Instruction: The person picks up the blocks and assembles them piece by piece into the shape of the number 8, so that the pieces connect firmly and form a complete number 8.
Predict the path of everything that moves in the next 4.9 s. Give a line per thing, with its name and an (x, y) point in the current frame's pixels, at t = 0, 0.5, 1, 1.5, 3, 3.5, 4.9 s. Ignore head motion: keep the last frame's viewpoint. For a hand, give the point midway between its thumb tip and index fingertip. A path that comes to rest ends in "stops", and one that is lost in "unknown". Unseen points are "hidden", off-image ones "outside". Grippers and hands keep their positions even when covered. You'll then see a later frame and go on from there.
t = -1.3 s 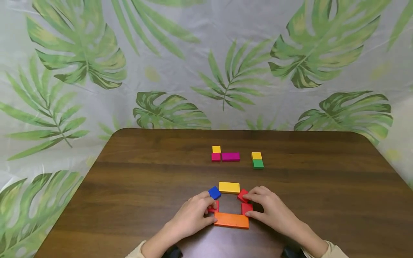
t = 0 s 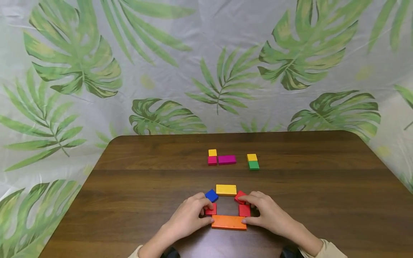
pink square block: (212, 161) (212, 161) (212, 161) (212, 161) (201, 171) (192, 186) (204, 235)
left hand: (216, 215) (204, 194) (203, 169) (210, 161) (203, 170) (195, 186) (205, 234)

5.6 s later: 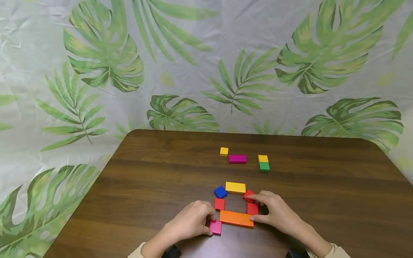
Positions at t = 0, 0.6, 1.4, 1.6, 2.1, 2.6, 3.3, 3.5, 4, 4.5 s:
left hand: (216, 227) (218, 228) (218, 228) (217, 227) (217, 228) (217, 222) (210, 175) (213, 169) (218, 157) (224, 152)

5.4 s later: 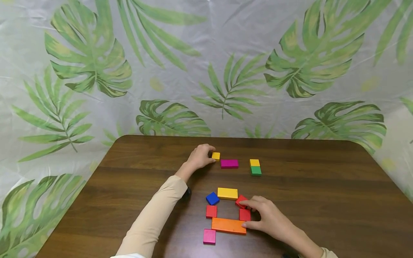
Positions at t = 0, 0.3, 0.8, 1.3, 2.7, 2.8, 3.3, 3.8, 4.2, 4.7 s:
yellow square block: (216, 156) (216, 156) (208, 164) (202, 174) (198, 198) (198, 198) (193, 210) (190, 230) (191, 244) outside
left hand: (218, 155) (218, 156) (212, 163) (205, 175) (200, 195) (200, 195) (195, 207) (192, 225) (193, 238) (204, 251)

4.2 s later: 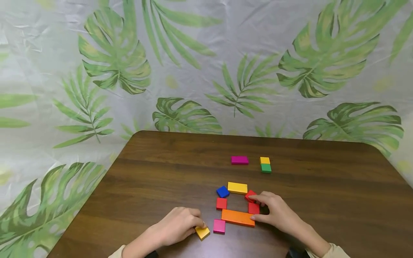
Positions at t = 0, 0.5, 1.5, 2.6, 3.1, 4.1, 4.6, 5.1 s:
yellow square block: (203, 232) (211, 246) (218, 245) stops
left hand: (204, 227) (214, 239) (220, 237) (220, 236) (220, 234) (223, 211) stops

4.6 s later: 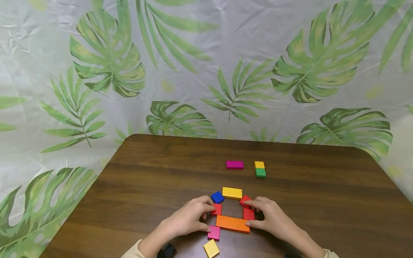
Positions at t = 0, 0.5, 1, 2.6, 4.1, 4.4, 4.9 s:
green square block: (261, 173) (261, 173) (261, 173) (265, 171) (278, 207) (275, 218) (268, 233)
right hand: (246, 212) (246, 212) (250, 204) (268, 171) (280, 208) (278, 218) (272, 232)

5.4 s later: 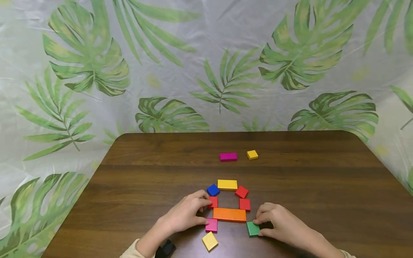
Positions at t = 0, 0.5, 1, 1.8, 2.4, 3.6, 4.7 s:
yellow square block: (252, 155) (252, 155) (252, 155) (252, 155) (252, 155) (253, 155) (271, 187)
right hand: (257, 228) (252, 229) (251, 228) (251, 227) (255, 209) (254, 155) (273, 187)

